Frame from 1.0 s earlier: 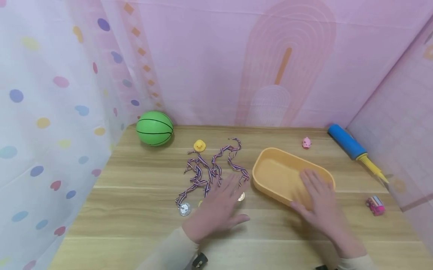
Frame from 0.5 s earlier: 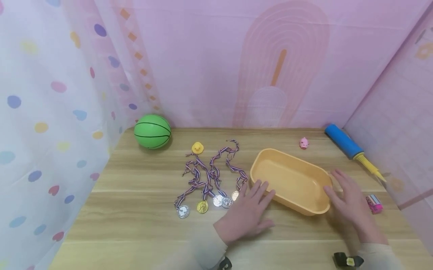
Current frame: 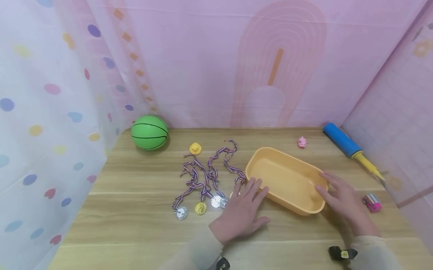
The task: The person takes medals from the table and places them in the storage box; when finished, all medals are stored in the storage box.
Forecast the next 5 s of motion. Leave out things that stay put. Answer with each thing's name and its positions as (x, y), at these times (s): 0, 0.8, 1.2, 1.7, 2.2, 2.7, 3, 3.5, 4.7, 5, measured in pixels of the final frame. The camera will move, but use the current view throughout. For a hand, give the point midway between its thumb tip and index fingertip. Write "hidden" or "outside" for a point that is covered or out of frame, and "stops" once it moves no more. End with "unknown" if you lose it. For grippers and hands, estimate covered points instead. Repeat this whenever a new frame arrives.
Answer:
orange plastic storage box: (287, 181) (280, 182) (275, 185) stops
left hand: (259, 202) (247, 189) (241, 179) (238, 181) (240, 190) (240, 190) (224, 183) (212, 186) (217, 200) (218, 197)
right hand: (307, 179) (301, 190) (292, 207) (285, 202) (282, 173) stops

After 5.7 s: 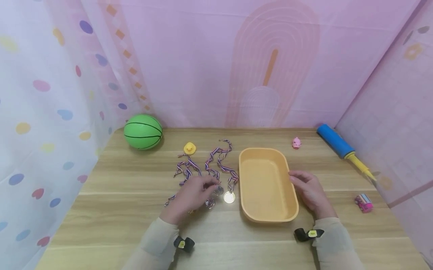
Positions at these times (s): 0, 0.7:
silver medal with striped ribbon: (219, 191) (213, 154)
left hand: (210, 185) (204, 148)

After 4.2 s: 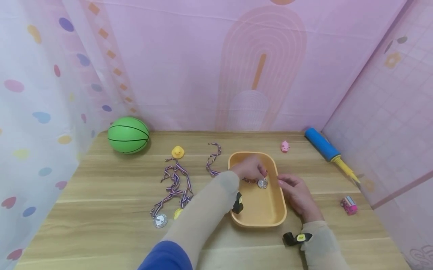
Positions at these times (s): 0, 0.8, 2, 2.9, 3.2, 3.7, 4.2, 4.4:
left hand: (253, 178) (257, 170) (208, 196) (212, 200) (212, 199) (210, 199) (208, 196) (208, 194)

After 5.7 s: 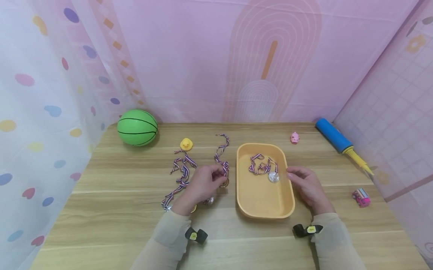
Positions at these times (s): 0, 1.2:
bronze medal with striped ribbon: (224, 182) (238, 150)
left hand: (216, 178) (229, 145)

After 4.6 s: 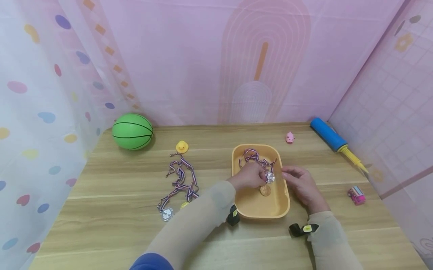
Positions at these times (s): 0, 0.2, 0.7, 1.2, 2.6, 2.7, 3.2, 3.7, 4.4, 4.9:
gold medal with striped ribbon: (185, 205) (185, 205) (185, 205) (185, 205) (185, 205) (185, 205) (188, 209) (188, 206) (187, 200) (184, 193)
left hand: (253, 182) (253, 183) (254, 183) (256, 171) (182, 191) (180, 193) (180, 202) (179, 206) (182, 196) (179, 186)

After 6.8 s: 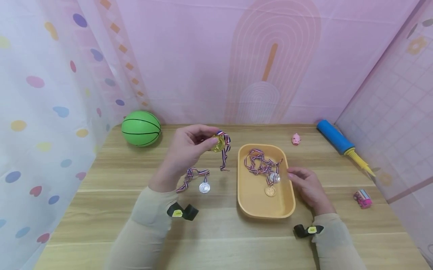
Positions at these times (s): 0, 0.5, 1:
gold medal with striped ribbon: (217, 143) (233, 142) (257, 129)
left hand: (209, 136) (224, 136) (247, 123)

